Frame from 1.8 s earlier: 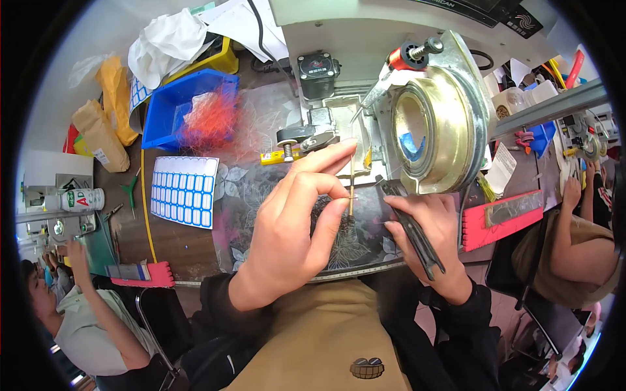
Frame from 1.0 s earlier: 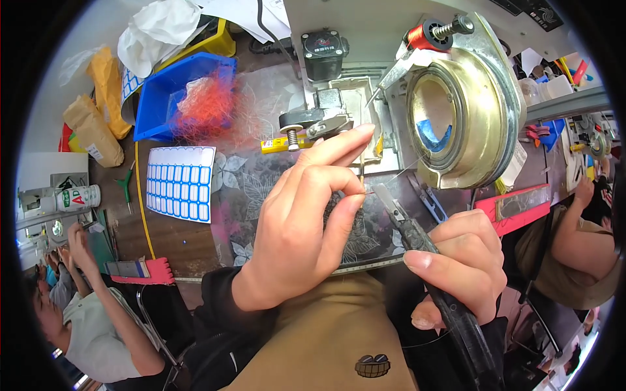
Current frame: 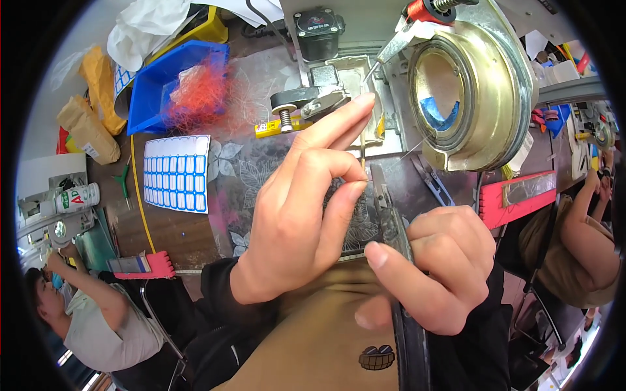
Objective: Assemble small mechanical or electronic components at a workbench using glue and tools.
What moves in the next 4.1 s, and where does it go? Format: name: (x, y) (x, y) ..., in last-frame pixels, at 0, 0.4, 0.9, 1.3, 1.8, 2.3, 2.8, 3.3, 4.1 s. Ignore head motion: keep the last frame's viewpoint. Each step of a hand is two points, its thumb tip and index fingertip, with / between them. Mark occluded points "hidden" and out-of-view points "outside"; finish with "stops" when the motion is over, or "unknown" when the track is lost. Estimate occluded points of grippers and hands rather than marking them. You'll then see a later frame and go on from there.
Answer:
long black cutting tool: (401, 269) (400, 274) (396, 267) (428, 264) (414, 234) (409, 214) stops
left hand: (352, 176)/(354, 174) (354, 177)/(355, 174) (350, 180)/(356, 178) (354, 181)/(356, 180) (358, 179)/(356, 173) (321, 147)/(318, 142) (385, 86)/(387, 74) (394, 88)/(406, 40) (371, 66)/(373, 54)
right hand: (346, 323)/(380, 247) (347, 337)/(381, 262) (341, 314)/(376, 245) (376, 328)/(406, 264) (398, 235)/(403, 211) (438, 220)/(427, 194) (504, 148)/(506, 137) (432, 104)/(430, 80) (575, 204)/(579, 200)

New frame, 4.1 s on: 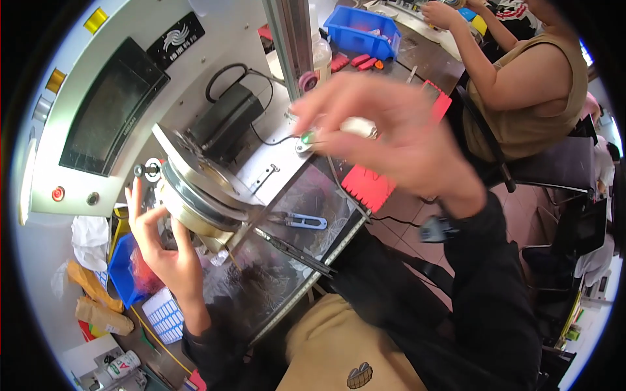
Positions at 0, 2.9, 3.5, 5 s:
left hand: (177, 213)/(169, 211) (154, 229)/(146, 205) (138, 223)/(120, 215) (146, 204)/(131, 191)
right hand: (328, 149)/(331, 139) (602, 172)/(601, 166) (408, 192)/(407, 192) (402, 192)/(398, 190)

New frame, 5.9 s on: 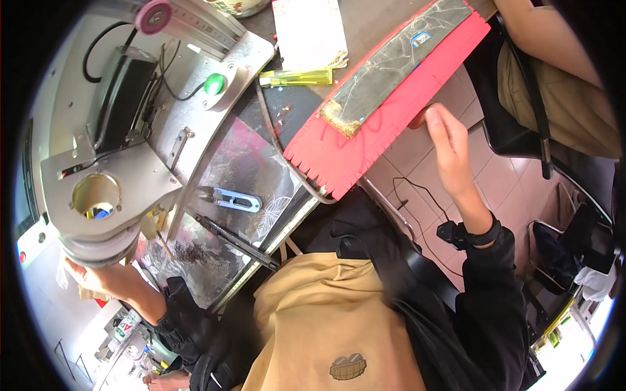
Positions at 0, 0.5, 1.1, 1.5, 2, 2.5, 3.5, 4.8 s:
thin clear fishing line with hook: hidden hidden hidden hidden (211, 280) (204, 285) (186, 298) (146, 263)
right hand: (430, 112)/(418, 123) (403, 91)/(420, 114) (280, 298)/(265, 280) (243, 272)/(208, 264) (248, 287)/(220, 281) (248, 287)/(223, 280) (190, 299)/(193, 296) (192, 289)/(199, 285)

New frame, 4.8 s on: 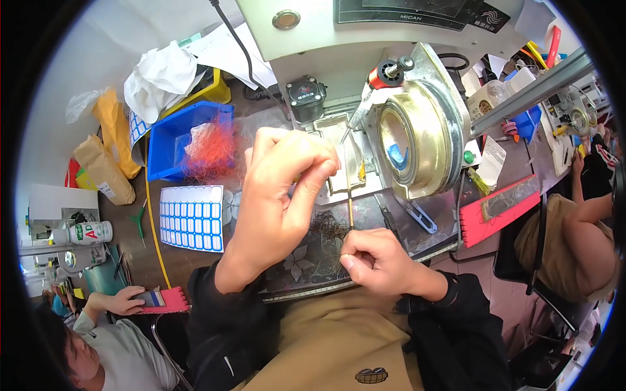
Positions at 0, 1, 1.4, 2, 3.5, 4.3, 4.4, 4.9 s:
thin clear fishing line with hook: (342, 205) (308, 162) hidden hidden hidden hidden hidden hidden
left hand: (327, 168)/(329, 169) (242, 170)/(257, 175) (255, 145)/(276, 141) (264, 142)/(292, 118) (294, 122)/(303, 127) (279, 123)/(286, 123) (265, 120)/(271, 118) (427, 362)/(454, 316)
right hand: (343, 260)/(353, 260) (339, 155)/(342, 162) (336, 155)/(344, 162) (332, 177)/(329, 180) unknown

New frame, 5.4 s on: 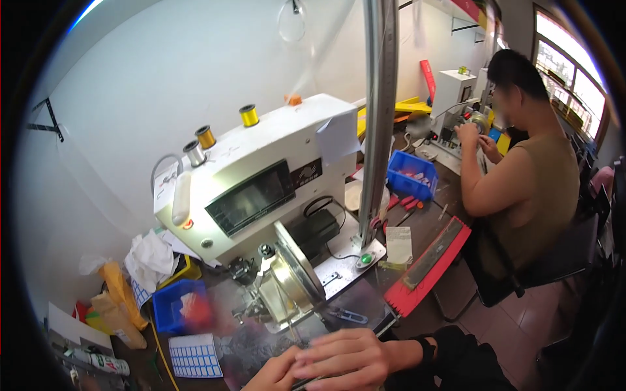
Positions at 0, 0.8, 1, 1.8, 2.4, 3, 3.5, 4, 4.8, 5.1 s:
left hand: (298, 364)/(308, 359) (234, 350)/(240, 351) (222, 345)/(228, 349) (302, 339)/(305, 340) (263, 309)/(256, 292) (273, 304)/(276, 289) (239, 325)/(245, 321) (227, 320)/(228, 317) (227, 321)/(228, 318) (232, 319)/(232, 316)
right hand: (325, 389)/(306, 375) (410, 290)/(423, 289) (425, 293)/(434, 294) (322, 345)/(309, 318) (325, 276)/(323, 272) (316, 283)/(305, 272) (335, 254)/(350, 261) (342, 251)/(357, 256) (347, 249)/(354, 252) (344, 256)/(342, 253)

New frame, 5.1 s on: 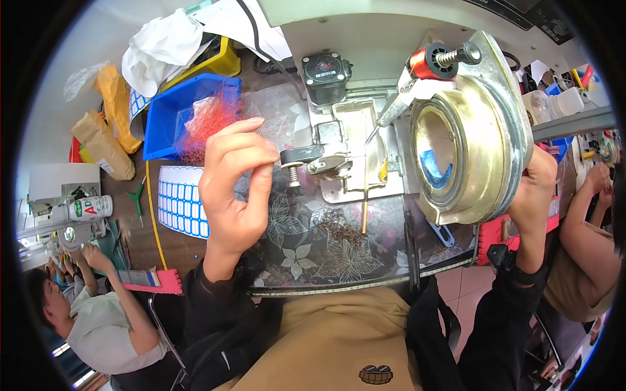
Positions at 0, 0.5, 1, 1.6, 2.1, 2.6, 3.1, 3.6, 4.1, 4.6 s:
left hand: (268, 161)/(272, 156) (276, 170)/(282, 169) (261, 177)/(271, 169) (269, 136)/(286, 115) (317, 154)/(333, 149) (345, 242)/(369, 226) (337, 304)/(360, 299) (317, 129)/(341, 109) (301, 123)/(327, 120) (326, 258)/(342, 260)
right hand: (496, 152)/(498, 147) (516, 151)/(520, 175) (540, 153)/(543, 176) (532, 181)/(528, 190) (408, 276)/(448, 283) (369, 273)/(372, 275) (369, 202)/(366, 227) (358, 130)/(350, 143) (358, 136)/(343, 137) (404, 249)/(388, 254)

